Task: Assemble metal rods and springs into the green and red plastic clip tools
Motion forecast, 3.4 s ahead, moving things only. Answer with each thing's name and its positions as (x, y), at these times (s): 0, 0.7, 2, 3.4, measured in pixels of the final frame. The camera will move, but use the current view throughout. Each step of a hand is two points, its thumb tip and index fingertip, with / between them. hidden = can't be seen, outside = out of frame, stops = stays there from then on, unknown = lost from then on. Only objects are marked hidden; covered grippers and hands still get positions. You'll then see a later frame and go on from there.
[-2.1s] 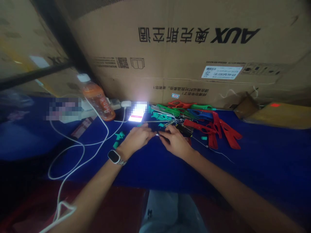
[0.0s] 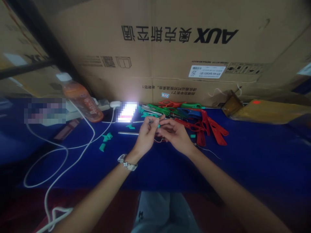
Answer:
small green plastic piece: (158, 126) (159, 131) (157, 135) (155, 136)
left hand: (161, 120)/(158, 123) (155, 132)/(157, 129) (158, 130)/(157, 134) (149, 137)/(154, 135)
right hand: (156, 131)/(158, 126) (159, 127)/(156, 124) (156, 131)/(154, 131) (154, 140)/(154, 136)

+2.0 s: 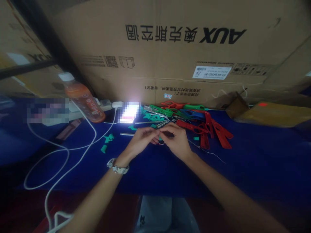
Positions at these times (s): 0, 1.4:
left hand: (161, 131)/(160, 136) (152, 139)/(156, 136)
right hand: (159, 132)/(157, 133) (157, 141)/(157, 137)

